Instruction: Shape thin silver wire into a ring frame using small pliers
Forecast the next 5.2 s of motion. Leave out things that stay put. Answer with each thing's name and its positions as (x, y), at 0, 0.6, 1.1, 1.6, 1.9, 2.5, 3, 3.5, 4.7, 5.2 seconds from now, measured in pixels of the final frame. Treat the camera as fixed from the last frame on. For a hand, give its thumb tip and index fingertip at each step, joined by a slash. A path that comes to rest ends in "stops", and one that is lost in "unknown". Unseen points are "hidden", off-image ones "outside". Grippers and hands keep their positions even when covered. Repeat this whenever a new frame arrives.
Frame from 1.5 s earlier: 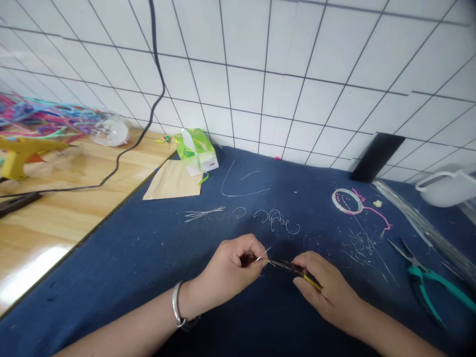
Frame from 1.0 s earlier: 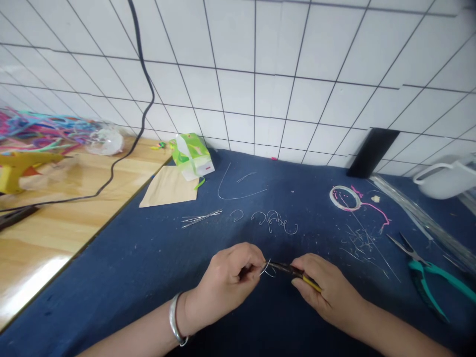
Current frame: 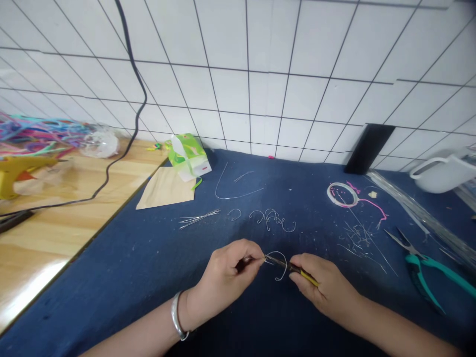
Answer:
small yellow-handled pliers: (293, 268) (292, 267) (292, 266) (292, 267) (292, 267) (293, 267) (292, 265) (293, 267) (291, 279) (292, 276)
silver wire ring with pink beads: (271, 265) (269, 264) (267, 264) (262, 267) (261, 268) (261, 273) (264, 272) (263, 279) (259, 309) (260, 303)
left hand: (256, 261)/(260, 264) (263, 262)/(264, 268) (264, 261)/(265, 261) (261, 262)/(266, 262) (263, 258)/(263, 263) (264, 260)/(265, 265) (266, 257)/(265, 266) (265, 261)/(265, 267) (265, 283)/(262, 284) (266, 276)/(263, 281)
right hand: (294, 276)/(290, 272) (295, 275)/(292, 273) (295, 274)/(291, 270) (296, 275)/(292, 270) (297, 275)/(291, 268) (297, 274)/(292, 270) (295, 273)/(292, 267) (295, 279)/(290, 268) (292, 292)/(289, 282) (293, 286)/(289, 279)

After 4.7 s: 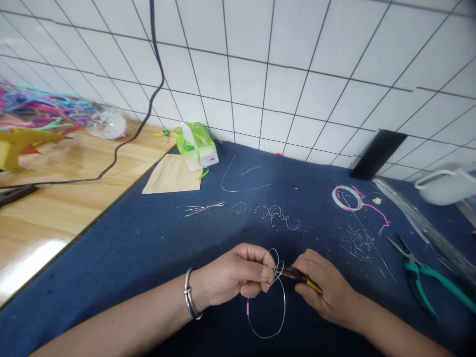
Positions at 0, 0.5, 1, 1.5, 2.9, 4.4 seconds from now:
small yellow-handled pliers: (296, 275) (297, 272) (298, 268) stops
silver wire ring with pink beads: (267, 300) (268, 295) (271, 286) (269, 277) (269, 268) (266, 265)
left hand: (273, 276)/(270, 277) (274, 270)/(271, 274) (274, 261)/(272, 268) (273, 262)/(273, 270) (261, 263)/(266, 270) (266, 261)/(278, 256)
right hand: (296, 288)/(293, 278) (297, 282)/(294, 275) (298, 277)/(295, 269) (299, 277)/(294, 265) (299, 277)/(294, 267) (302, 273)/(296, 265)

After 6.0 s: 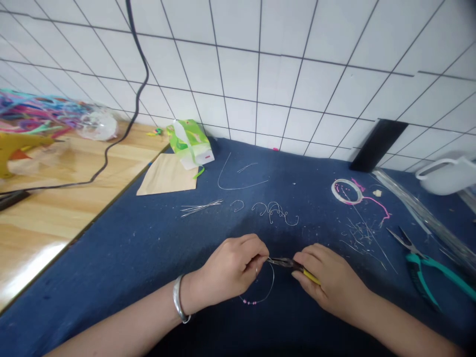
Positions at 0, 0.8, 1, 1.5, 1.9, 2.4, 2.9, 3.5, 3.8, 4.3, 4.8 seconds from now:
silver wire ring with pink beads: (258, 283) (259, 284) (260, 286) (259, 285) (260, 286) (259, 285) (256, 276) (259, 271) (258, 271) (257, 271) (258, 275)

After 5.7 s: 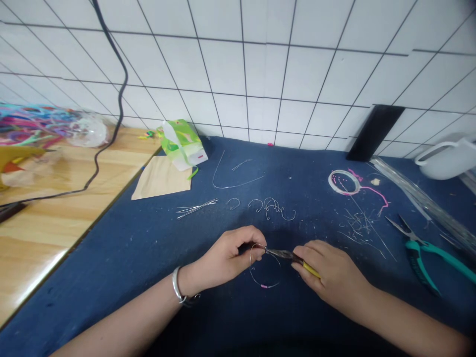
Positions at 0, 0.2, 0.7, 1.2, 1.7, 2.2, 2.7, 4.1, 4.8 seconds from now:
small yellow-handled pliers: (293, 257) (293, 257) (293, 261) (293, 281) (294, 290) (294, 291) (293, 278) (282, 213) (281, 218)
silver wire ring with pink beads: (263, 267) (261, 265) (255, 276) (250, 306) (250, 317) (249, 319) (251, 297) (250, 221) (251, 228)
left hand: (261, 250)/(265, 252) (262, 247)/(266, 249) (261, 248)/(262, 254) (265, 276)/(264, 278) (270, 289)/(271, 285) (271, 291)/(270, 287) (269, 271)/(266, 270) (252, 202)/(252, 205) (255, 209)/(258, 212)
right hand: (300, 265)/(294, 256) (299, 264)/(294, 256) (297, 270)/(292, 262) (294, 292)/(287, 278) (294, 308)/(289, 286) (292, 305)/(294, 288) (292, 291)/(291, 275) (284, 221)/(281, 214) (285, 225)/(281, 219)

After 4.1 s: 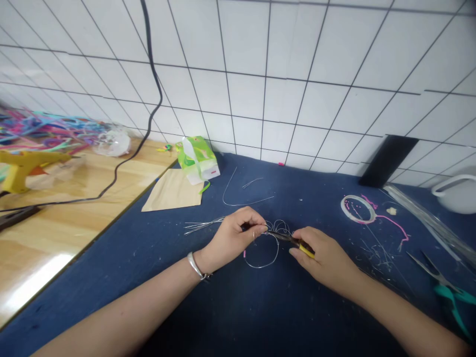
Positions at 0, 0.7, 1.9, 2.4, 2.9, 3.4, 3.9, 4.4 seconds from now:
small yellow-handled pliers: (295, 241) (294, 246) (299, 250) (300, 249) (299, 250) (299, 248) (298, 251) (296, 255)
silver wire ring with pink beads: (261, 249) (263, 257) (267, 260) (272, 252) (269, 258) (265, 256) (268, 257) (268, 260)
left hand: (264, 226)/(264, 230) (267, 235)/(270, 239) (271, 238)/(276, 239) (265, 240)/(271, 240) (268, 239)/(270, 242) (267, 237)/(268, 239) (269, 238)/(268, 241) (272, 243)/(272, 244)
right hand: (296, 250)/(293, 241) (298, 256)/(293, 248) (306, 257)/(302, 253) (307, 257)/(304, 250) (307, 258)/(303, 252) (305, 256)/(301, 248) (301, 259)/(297, 251) (299, 262)/(295, 256)

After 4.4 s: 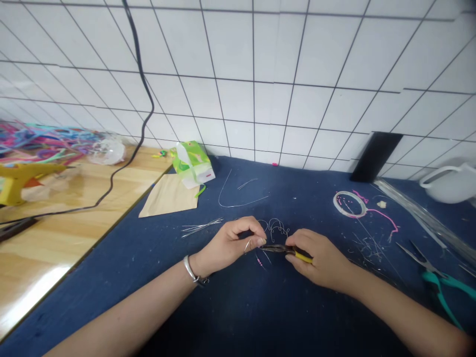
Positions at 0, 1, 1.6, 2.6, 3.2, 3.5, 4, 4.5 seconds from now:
small yellow-handled pliers: (289, 250) (289, 253) (290, 253) (290, 254) (290, 267) (290, 267) (289, 270) (288, 249)
silver wire ring with pink beads: (261, 256) (257, 263) (259, 265) (265, 272) (251, 293) (250, 292) (249, 287) (259, 255)
left hand: (264, 239)/(265, 241) (266, 243)/(266, 245) (265, 242)/(265, 244) (264, 245)/(260, 244) (265, 257)/(263, 256) (265, 258)/(261, 257) (266, 259)/(263, 258) (262, 241)/(259, 240)
right hand: (292, 256)/(288, 251) (293, 258)/(289, 254) (295, 258)/(290, 255) (293, 261)/(287, 255) (293, 275)/(287, 268) (291, 275)/(287, 270) (290, 278)/(289, 273) (293, 257)/(287, 252)

